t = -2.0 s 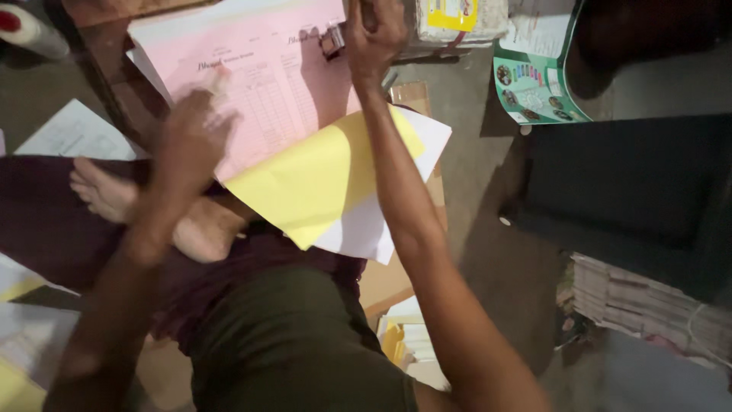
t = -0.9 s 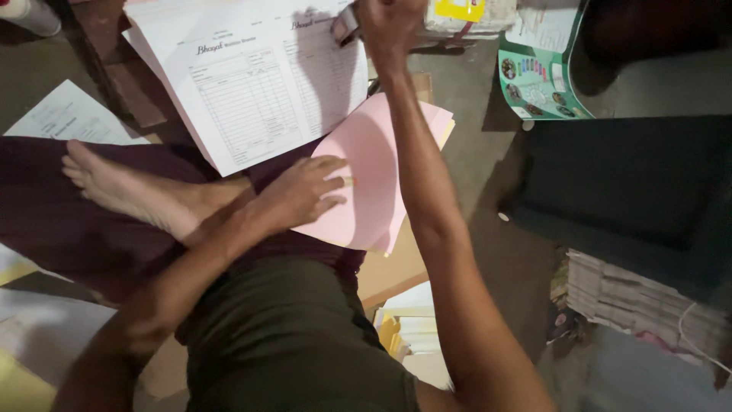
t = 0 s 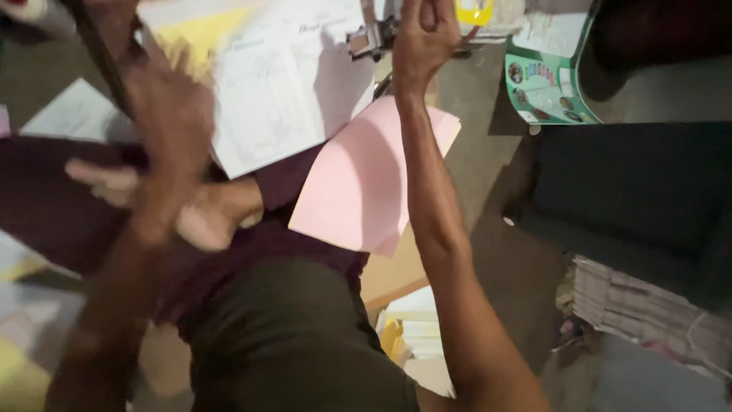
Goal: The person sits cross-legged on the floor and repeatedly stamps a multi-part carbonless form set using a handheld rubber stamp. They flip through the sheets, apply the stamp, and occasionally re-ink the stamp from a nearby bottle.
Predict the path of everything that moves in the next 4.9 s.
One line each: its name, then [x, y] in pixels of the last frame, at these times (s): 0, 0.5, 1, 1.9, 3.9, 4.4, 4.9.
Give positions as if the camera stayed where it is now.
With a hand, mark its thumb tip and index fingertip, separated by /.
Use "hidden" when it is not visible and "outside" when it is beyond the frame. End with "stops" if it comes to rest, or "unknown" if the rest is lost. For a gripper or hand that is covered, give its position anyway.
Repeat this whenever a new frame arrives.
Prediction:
metal numbering stamp with brown knob: [373, 38] [350, 20] [356, 21] [354, 18] [366, 17] [400, 13] [353, 29]
white form sheet: [280, 92] [363, 177] [363, 177] hidden hidden hidden hidden
yellow form sheet: [197, 34] [197, 34] [349, 157] [360, 244] hidden hidden hidden
white form sheet: hidden hidden hidden [274, 82] [323, 177] hidden hidden
white form sheet: hidden hidden hidden hidden hidden [285, 83] [368, 178]
left hand: [205, 102]/[192, 98] [238, 110]/[234, 93] [292, 165]/[290, 158] [204, 62]/[182, 42] [289, 164]/[286, 157] [218, 68]/[205, 54] [327, 194]/[329, 184]
right hand: outside/[416, 6] outside/[380, 8] outside/[393, 7] outside outside outside outside/[388, 8]

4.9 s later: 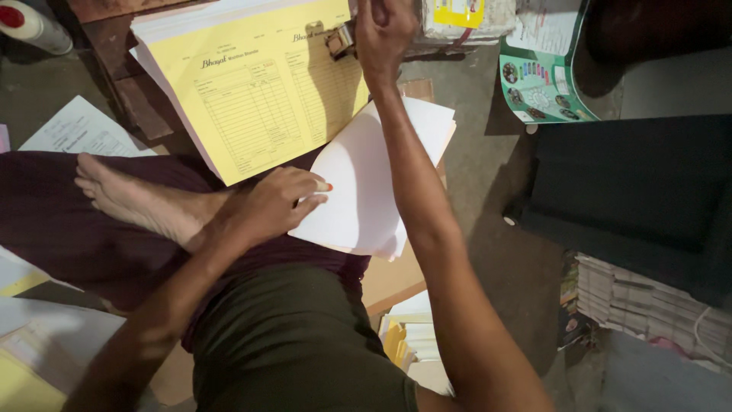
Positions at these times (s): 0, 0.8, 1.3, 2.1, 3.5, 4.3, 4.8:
metal numbering stamp with brown knob: [344, 38] [360, 54] [342, 36] [379, 13] [363, 24] [342, 34] [346, 31]
yellow form sheet: [261, 89] [272, 90] [355, 181] [355, 181] hidden hidden hidden
pink form sheet: hidden [181, 40] [181, 40] [297, 91] [349, 246] hidden hidden
yellow form sheet: hidden hidden hidden hidden [334, 142] [365, 215] hidden
white form sheet: hidden hidden hidden hidden hidden [264, 83] [329, 174]
left hand: [323, 201]/[325, 190] [196, 94]/[189, 96] [294, 172]/[295, 164] [260, 141]/[254, 144] [289, 172]/[283, 156] [233, 107]/[225, 102] [293, 173]/[287, 170]
right hand: outside/[378, 16] [387, 4]/[391, 12] outside/[373, 19] outside outside outside/[361, 2] outside/[378, 1]

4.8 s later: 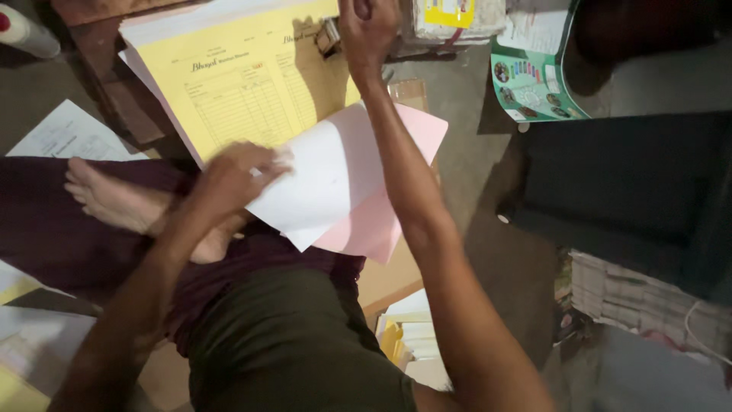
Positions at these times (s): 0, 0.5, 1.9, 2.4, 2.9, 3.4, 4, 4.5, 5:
metal numbering stamp with brown knob: [332, 34] [343, 24] [335, 45] [329, 35] [342, 12] [333, 15] [364, 17] [373, 20] [334, 40]
white form sheet: [320, 177] [355, 214] hidden hidden hidden hidden hidden hidden hidden
yellow form sheet: [246, 82] [323, 146] hidden hidden hidden hidden hidden hidden hidden
white form sheet: hidden hidden [309, 174] [370, 224] hidden hidden hidden hidden hidden
yellow form sheet: hidden hidden [246, 83] [322, 175] [349, 197] [349, 197] hidden hidden hidden
pink form sheet: hidden hidden hidden [254, 84] [312, 123] [347, 191] stops
white form sheet: hidden hidden hidden hidden [235, 74] [278, 106] [262, 93] [314, 145] [354, 184]
left hand: [283, 178]/[278, 175] [282, 180]/[281, 170] [252, 147]/[242, 139] [278, 178]/[276, 173] [273, 175]/[272, 167] [221, 118]/[218, 111] [193, 99]/[180, 87] [301, 198]/[304, 183] [317, 221]/[319, 208]
right hand: outside/[363, 4] outside [350, 2]/[358, 8] outside/[360, 1] outside outside outside/[412, 2] outside outside

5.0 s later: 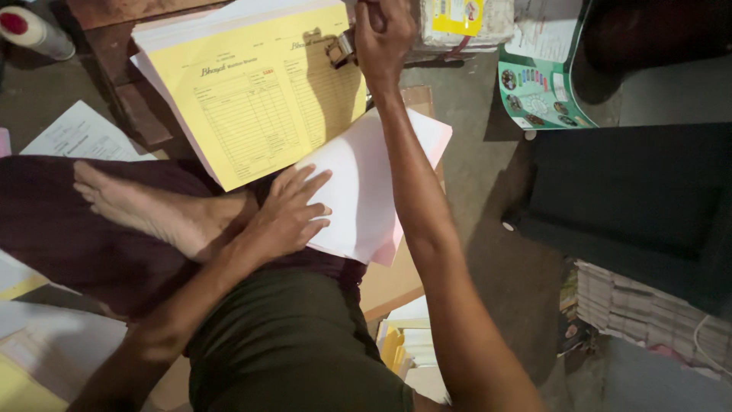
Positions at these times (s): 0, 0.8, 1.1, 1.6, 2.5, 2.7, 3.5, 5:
metal numbering stamp with brown knob: [344, 46] [333, 34] [308, 44] [320, 33] stops
left hand: [323, 224]/[326, 211] [311, 181]/[312, 170] [256, 109]/[255, 95] [246, 106]/[246, 95] stops
right hand: outside outside [318, 6]/outside [440, 47]/[432, 51] [536, 327]/[516, 298] [549, 353]/[534, 323] [588, 372]/[582, 336] [590, 367]/[600, 327]

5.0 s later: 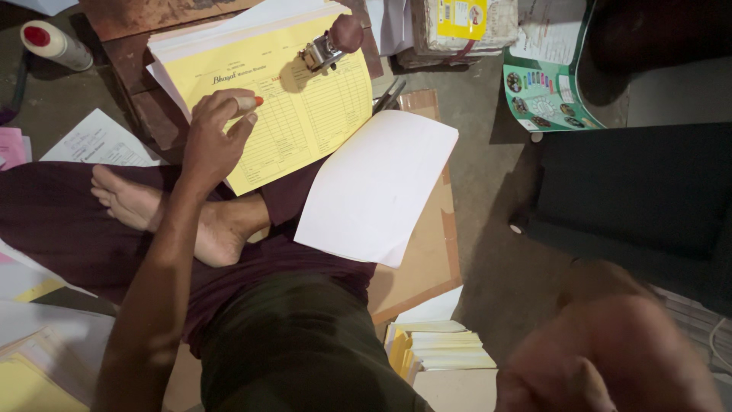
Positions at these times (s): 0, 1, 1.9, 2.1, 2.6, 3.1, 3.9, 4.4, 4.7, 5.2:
metal numbering stamp with brown knob: [328, 47] [328, 47] [328, 47] [328, 47] [328, 47] [328, 47] [328, 47] [328, 47] [318, 56] [375, 19]
left hand: [253, 117]/[255, 107] [254, 117]/[255, 108] [254, 116]/[255, 109] [254, 116]/[256, 108] [255, 116]/[255, 109] [254, 116]/[255, 109] [254, 117]/[255, 108] [250, 123]/[252, 113] [211, 106]/[198, 83] [213, 101]/[208, 80]
right hand: [597, 368]/[606, 328] [575, 360]/[596, 316] [579, 363]/[609, 314] [581, 362]/[613, 311] [578, 361]/[615, 309] [574, 352]/[618, 298] [535, 178]/[571, 136] [451, 97]/[448, 68] [317, 38]/[331, 3] outside

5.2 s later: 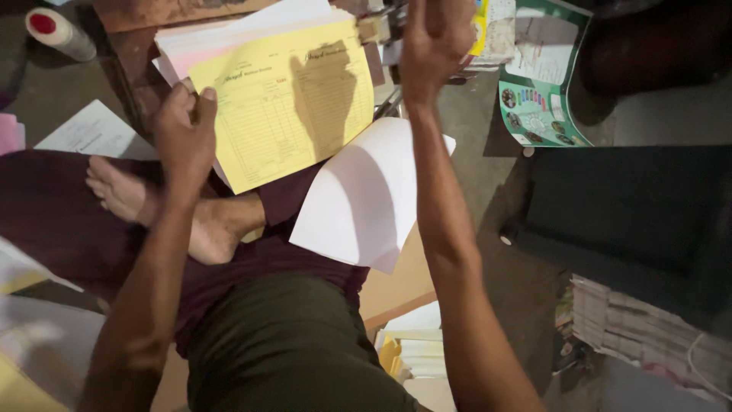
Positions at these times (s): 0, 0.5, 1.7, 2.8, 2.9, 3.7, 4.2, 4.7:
metal numbering stamp with brown knob: [384, 25] [351, 52] [353, 85] [353, 49] [364, 45] [355, 56] [355, 58] [382, 43]
yellow form sheet: [286, 105] [365, 196] [365, 195] hidden hidden hidden hidden hidden
pink form sheet: [200, 55] [200, 55] [278, 101] [363, 195] [363, 195] [363, 195] hidden hidden
white form sheet: hidden hidden hidden [275, 97] [275, 97] [349, 195] [364, 198] [364, 198]
yellow form sheet: hidden hidden hidden hidden hidden [278, 98] [278, 98] [318, 115]
left hand: [215, 98]/[211, 77] [325, 196]/[330, 191] [218, 104]/[202, 83] [268, 141]/[268, 133] [265, 140]/[266, 132] [296, 180]/[296, 176] [274, 158]/[276, 150] [271, 174]/[269, 168]
right hand: outside [369, 15]/[376, 3] [371, 45]/[374, 33] [372, 9]/[385, 22] [386, 11]/[397, 16] [378, 13]/[390, 31] [377, 22]/[381, 16] [415, 13]/[416, 26]

